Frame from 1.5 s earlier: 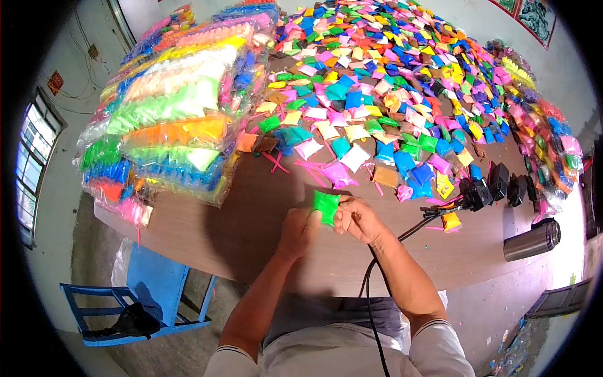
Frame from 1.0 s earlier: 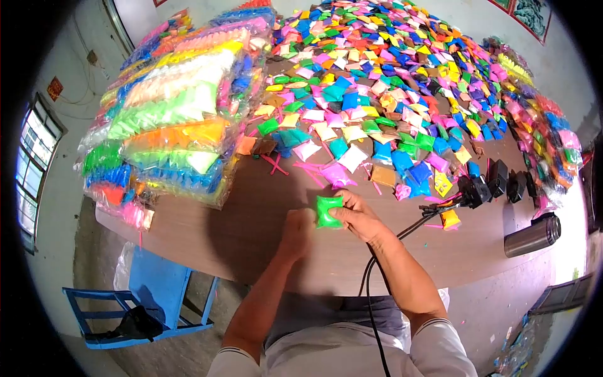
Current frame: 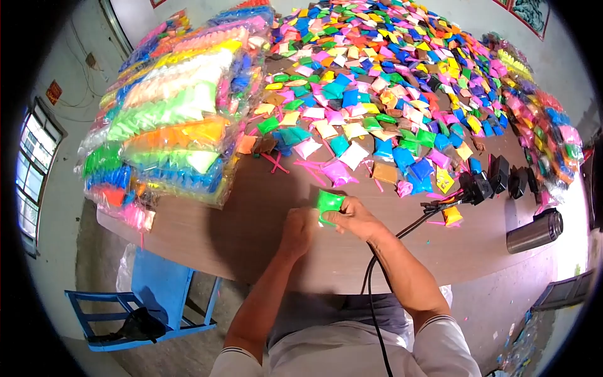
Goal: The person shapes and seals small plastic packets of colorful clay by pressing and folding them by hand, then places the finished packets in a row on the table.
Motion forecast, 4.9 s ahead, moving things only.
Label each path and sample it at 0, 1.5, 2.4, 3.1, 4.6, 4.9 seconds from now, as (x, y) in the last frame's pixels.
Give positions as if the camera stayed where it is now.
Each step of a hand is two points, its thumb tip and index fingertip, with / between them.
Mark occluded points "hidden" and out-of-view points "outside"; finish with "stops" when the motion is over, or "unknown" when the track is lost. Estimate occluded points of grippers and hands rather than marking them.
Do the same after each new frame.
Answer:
right hand: (322, 215)/(325, 220) (328, 200)/(326, 209) (343, 203)/(324, 196) (329, 205)/(329, 205) (333, 198)/(330, 207) (327, 204)/(326, 205)

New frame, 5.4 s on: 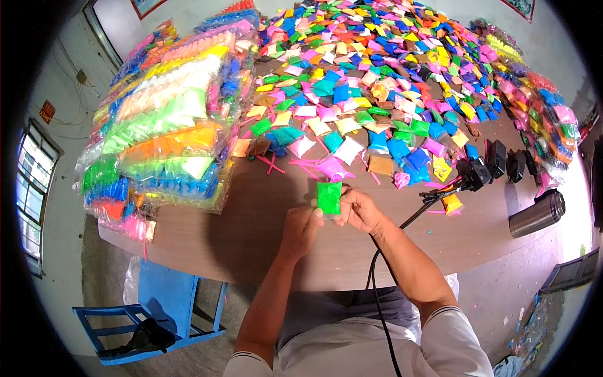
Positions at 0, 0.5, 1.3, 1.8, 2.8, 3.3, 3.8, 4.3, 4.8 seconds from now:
left hand: (320, 213)/(317, 222) (321, 217)/(317, 227) (308, 211)/(309, 221) (308, 213)/(310, 223) (323, 216)/(320, 226) stops
right hand: (343, 190)/(323, 197) (322, 209)/(322, 203) (324, 210)/(329, 217) (327, 204)/(329, 212) (323, 199)/(323, 204) (331, 205)/(328, 208) (322, 211)/(323, 210) (342, 194)/(336, 204) (340, 199)/(327, 202)

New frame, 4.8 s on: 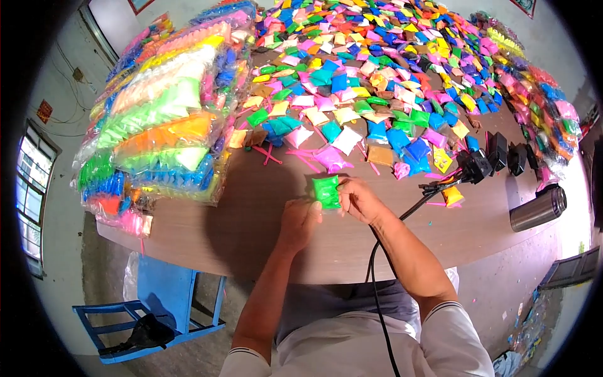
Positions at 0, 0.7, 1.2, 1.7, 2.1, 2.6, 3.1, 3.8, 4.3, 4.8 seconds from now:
green clay packet: (326, 192) (326, 194) (325, 197) (325, 195) (329, 196) (329, 195) (324, 196) (325, 197) (327, 197) (335, 174)
right hand: (338, 189)/(325, 192) (321, 198)/(324, 195) (326, 194)/(323, 192) (324, 201)/(323, 197) (328, 192)/(326, 194) (336, 198)/(321, 188) (326, 195)/(324, 195) (325, 204)/(325, 197) (323, 195)/(323, 197) (335, 172)/(334, 165)

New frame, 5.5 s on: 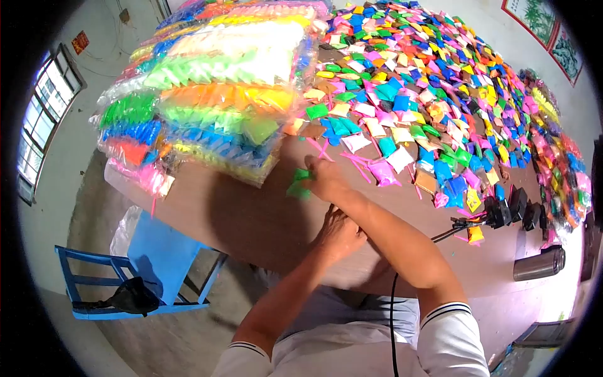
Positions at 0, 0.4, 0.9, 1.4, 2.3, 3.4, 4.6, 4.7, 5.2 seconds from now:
green clay packet: (317, 111) (317, 111) (317, 111) (312, 112) (363, 200) (375, 214) stops
left hand: (366, 227)/(365, 213) (371, 226)/(363, 215) (370, 226)/(365, 223) (370, 221)/(362, 224) (368, 211)/(368, 213) (375, 221)/(367, 222) (374, 222)/(364, 226) (371, 217)/(363, 225) (366, 218)/(362, 225)
right hand: (308, 182)/(310, 166) (301, 191)/(302, 176) (316, 149)/(316, 138) (320, 114)/(312, 101) (373, 208)/(369, 190) (380, 209)/(377, 214) (386, 204)/(378, 204) (382, 209)/(375, 211) (385, 204)/(382, 222)

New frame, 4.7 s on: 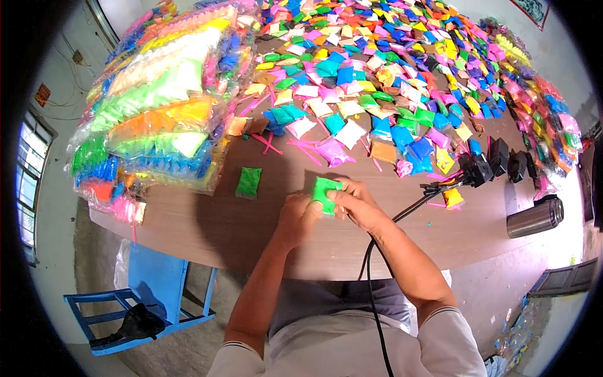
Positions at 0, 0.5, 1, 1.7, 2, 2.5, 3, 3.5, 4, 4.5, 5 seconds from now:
green clay packet: (327, 195) (327, 194) (332, 199) (330, 194) (333, 199) (329, 195) (328, 193) (330, 194) (331, 192) (256, 175) (249, 179)
left hand: (320, 203)/(317, 212) (316, 204)/(316, 212) (322, 208)/(320, 215) (319, 204)/(317, 216) (322, 209)/(316, 219) (318, 202)/(316, 216) (317, 203)/(316, 216) (320, 205)/(316, 218) (325, 207)/(317, 218) (328, 216)/(321, 212) (329, 219)/(323, 199)
right hand: (330, 192)/(324, 196) (331, 187)/(334, 205) (327, 195)/(325, 199) (325, 195)/(323, 194) (330, 193)/(327, 189) (332, 193)/(331, 196) (330, 188)/(328, 196) (329, 193)/(326, 195) (328, 193)/(325, 184) (250, 178)/(251, 171) (248, 172)/(246, 153)

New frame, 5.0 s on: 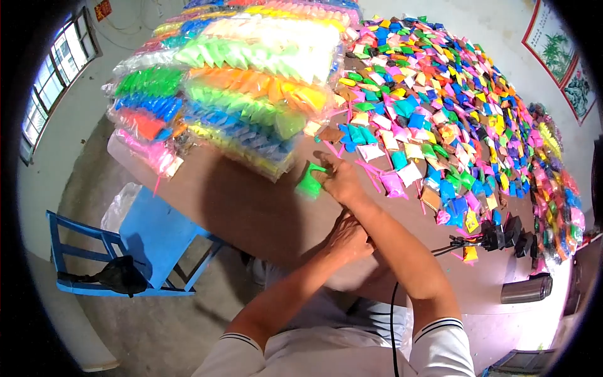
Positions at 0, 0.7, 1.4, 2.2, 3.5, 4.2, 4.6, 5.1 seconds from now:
green clay packet: (364, 107) (364, 107) (359, 105) (373, 204) (377, 220) stops
left hand: (377, 241)/(379, 222) (381, 239)/(372, 228) (382, 234)/(371, 234) (374, 211)/(375, 217) (383, 231)/(378, 227) stops
right hand: (315, 174)/(319, 156) (311, 181)/(317, 165) (359, 107)/(361, 102) (390, 204)/(392, 200) (391, 221)/(383, 217) (394, 220)/(389, 217) (399, 214)/(386, 215) (390, 228)/(386, 222)

